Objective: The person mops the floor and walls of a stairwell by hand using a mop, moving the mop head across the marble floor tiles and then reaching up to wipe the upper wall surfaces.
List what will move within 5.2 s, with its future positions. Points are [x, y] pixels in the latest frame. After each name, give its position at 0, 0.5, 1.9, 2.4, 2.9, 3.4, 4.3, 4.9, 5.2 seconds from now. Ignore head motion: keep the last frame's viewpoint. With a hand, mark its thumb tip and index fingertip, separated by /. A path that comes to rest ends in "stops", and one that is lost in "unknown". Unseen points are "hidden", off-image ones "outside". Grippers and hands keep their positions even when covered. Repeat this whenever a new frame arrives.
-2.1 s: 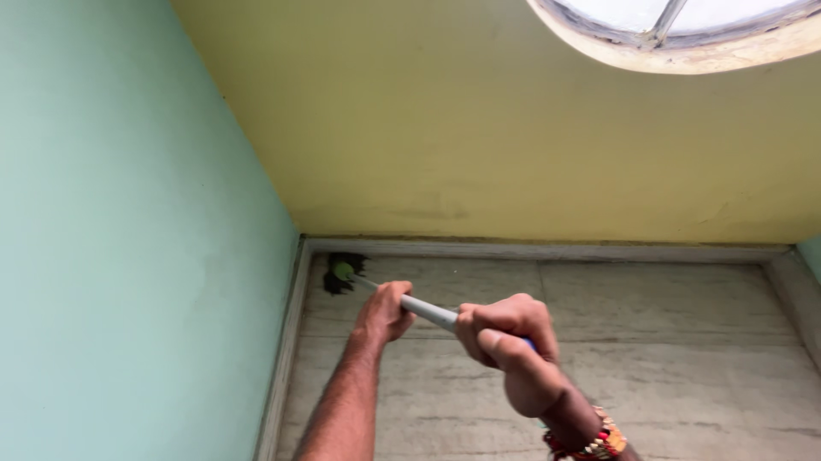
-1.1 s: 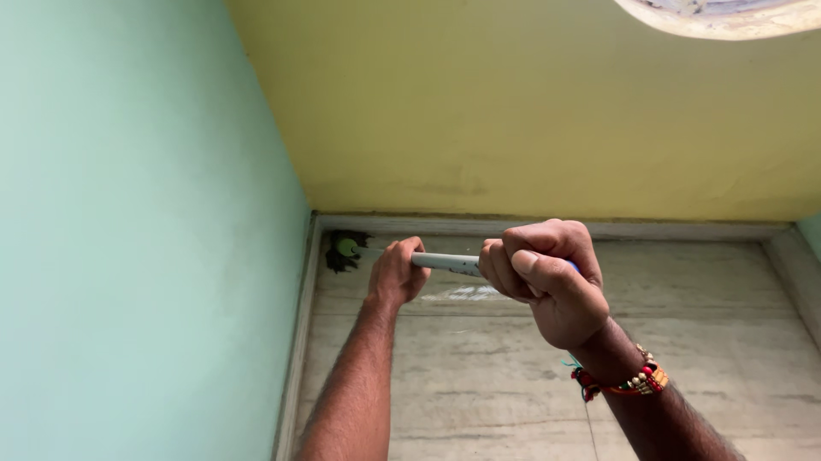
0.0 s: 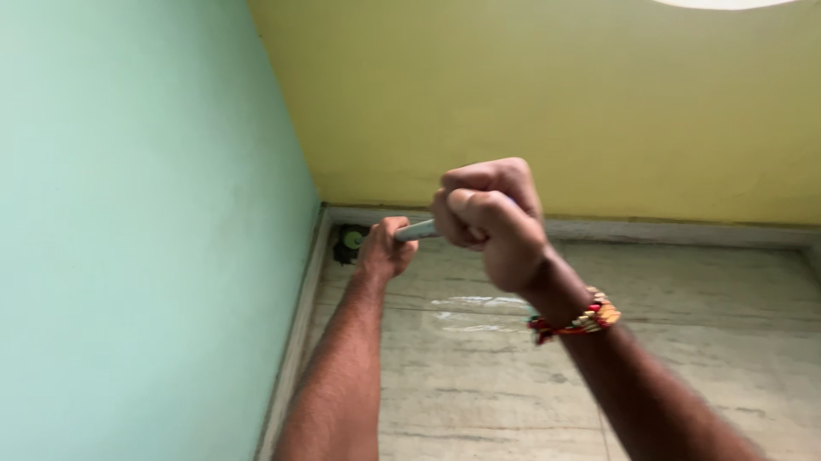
string mop with grey handle and green head: [410, 232] [424, 269] [403, 366] [485, 384] outside outside [474, 423] [558, 446] [537, 423]
left hand: [413, 232]/[411, 235] [415, 262]/[410, 270] [411, 320]/[412, 335] [483, 362]/[475, 380] [748, 434]/[709, 428] [726, 440]/[712, 437] [488, 368]/[479, 387] [558, 402]/[544, 398] [528, 362]/[519, 375]
right hand: [469, 205]/[494, 228] [506, 254]/[533, 280] [584, 428]/outside [815, 269]/outside [645, 459]/outside [559, 456]/outside outside outside outside

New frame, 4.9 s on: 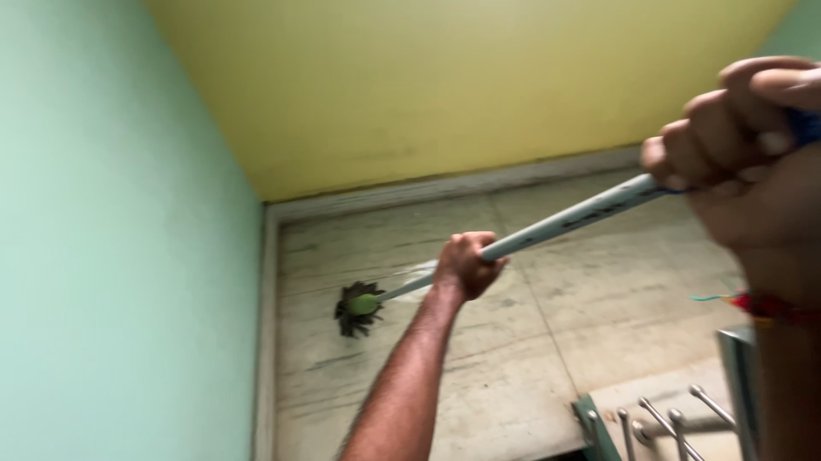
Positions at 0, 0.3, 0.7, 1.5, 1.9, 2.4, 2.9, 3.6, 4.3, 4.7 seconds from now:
string mop with grey handle and green head: [503, 247] [487, 243] [432, 240] [461, 246] [597, 258] [592, 270] [472, 287] [580, 266] [552, 266] [482, 263]
left hand: [505, 256]/[495, 259] [478, 244]/[474, 257] [420, 246]/[421, 250] [436, 248]/[439, 254] [579, 260]/[574, 266] [569, 276]/[565, 279] [455, 285]/[454, 288] [590, 278]/[572, 273] [534, 267]/[528, 282] [468, 258]/[467, 270]
right hand: [769, 76]/[779, 146] [711, 99]/[721, 157] [555, 162]/[575, 198] [643, 157]/[645, 208] outside outside [694, 218]/[721, 271] outside outside [693, 183]/[724, 222]

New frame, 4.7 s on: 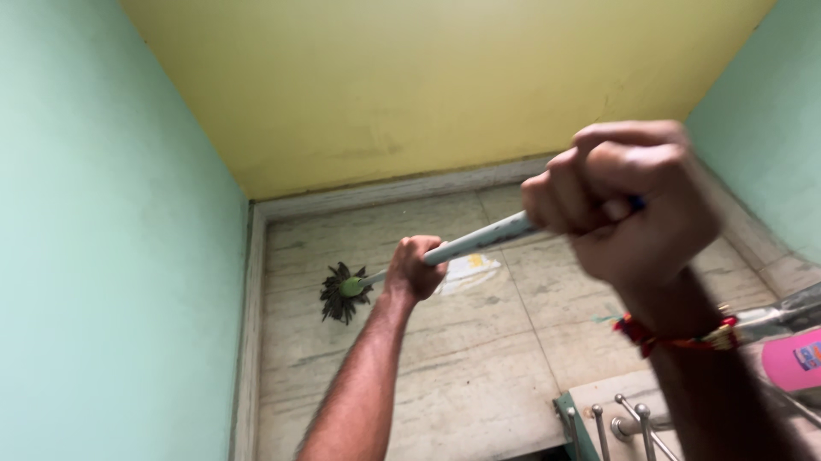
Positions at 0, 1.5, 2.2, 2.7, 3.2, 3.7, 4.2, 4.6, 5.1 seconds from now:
string mop with grey handle and green head: [444, 252] [399, 268] [530, 271] [642, 271] [591, 276] [595, 264] [647, 267] [614, 269] [449, 269]
left hand: [440, 250]/[439, 262] [413, 275]/[403, 280] [528, 276]/[517, 282] [643, 280]/[622, 288] [590, 289]/[567, 291] [596, 268]/[591, 281] [655, 275]/[634, 280] [617, 282]/[597, 283] [455, 280]/[447, 286]
right hand: [615, 162]/[648, 200] [425, 232]/[439, 256] [639, 220]/[648, 249] outside [745, 198]/[761, 241] [750, 184]/[767, 220] [815, 194]/outside [767, 205]/[788, 245] [528, 188]/[553, 219]

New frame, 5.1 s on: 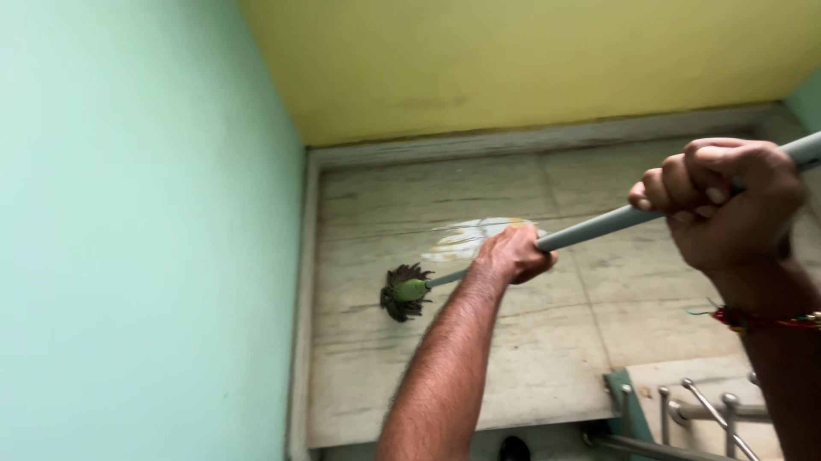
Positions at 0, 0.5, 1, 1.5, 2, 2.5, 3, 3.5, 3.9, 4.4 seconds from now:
string mop with grey handle and green head: [557, 239] [508, 246] [649, 256] [723, 256] [709, 233] [702, 235] [685, 258] [668, 322] [660, 368] [753, 436]
left hand: [549, 253]/[535, 258] [503, 252]/[497, 265] [638, 260]/[629, 273] [707, 264]/[687, 274] [696, 241]/[681, 251] [693, 240]/[671, 248] [688, 269]/[663, 270] [668, 317]/[648, 326] [658, 348]/[636, 360] [752, 421]/[735, 420]
right hand: [706, 153]/[731, 194] [642, 170]/[661, 208] outside outside outside outside outside outside outside outside

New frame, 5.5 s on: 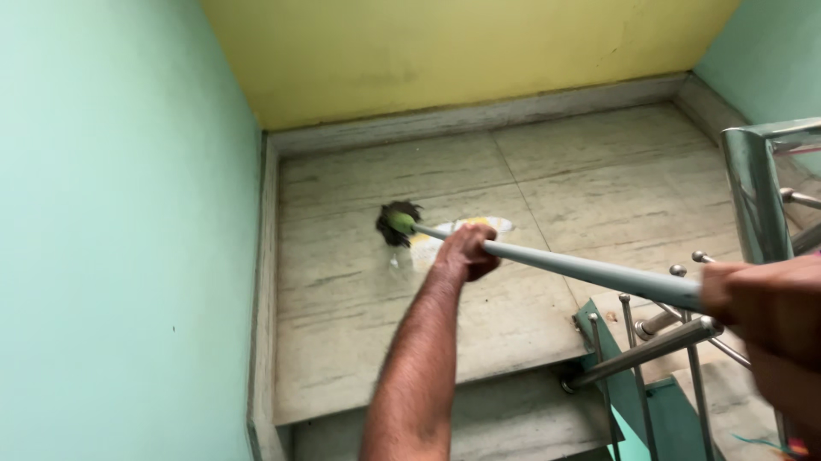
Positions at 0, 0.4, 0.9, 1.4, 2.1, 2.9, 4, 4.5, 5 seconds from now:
string mop with grey handle and green head: [503, 251] [479, 238] [434, 264] [436, 192] [470, 167] [520, 206] [646, 181] [721, 175] [594, 195]
left hand: [489, 250]/[491, 254] [463, 237]/[463, 242] [416, 257]/[407, 254] [427, 197]/[420, 202] [457, 175]/[452, 196] [503, 215]/[492, 226] [637, 192]/[625, 206] [709, 184]/[691, 201] [571, 207]/[558, 219]
right hand: [730, 314]/[797, 349] [719, 281]/[775, 308] [763, 383]/[715, 411] [684, 81]/[677, 143] outside/[718, 61] [619, 165]/[621, 192] [794, 97]/[820, 133] outside [768, 114]/[771, 152]

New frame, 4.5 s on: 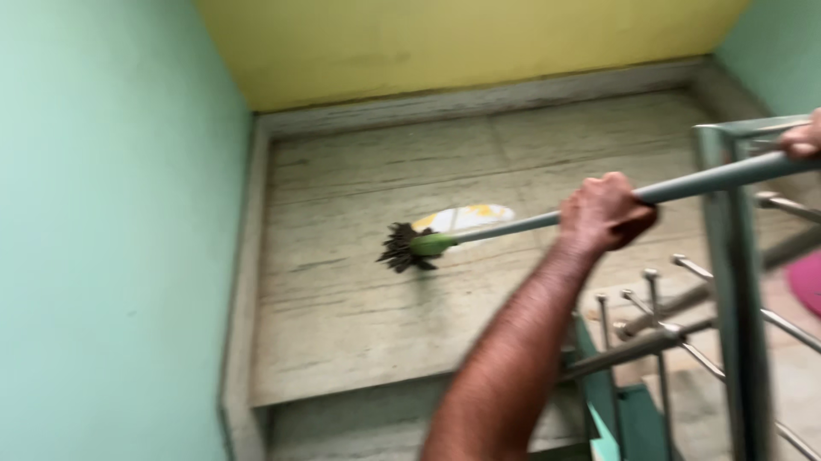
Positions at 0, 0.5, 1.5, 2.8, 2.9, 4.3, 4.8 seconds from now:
string mop with grey handle and green head: [652, 193] [520, 209] [372, 194] [401, 191] [386, 194] [349, 225] [359, 245]
left hand: [646, 201]/[628, 217] [508, 217]/[496, 228] [376, 198]/[376, 210] [400, 194]/[404, 216] [386, 194]/[389, 215] [360, 229]/[359, 248] [364, 241]/[358, 264]
right hand: outside [676, 138]/[679, 179] [461, 88]/[473, 140] [499, 52]/[526, 102] [479, 67]/[499, 114] [381, 150]/[402, 178] [409, 172]/[425, 199]

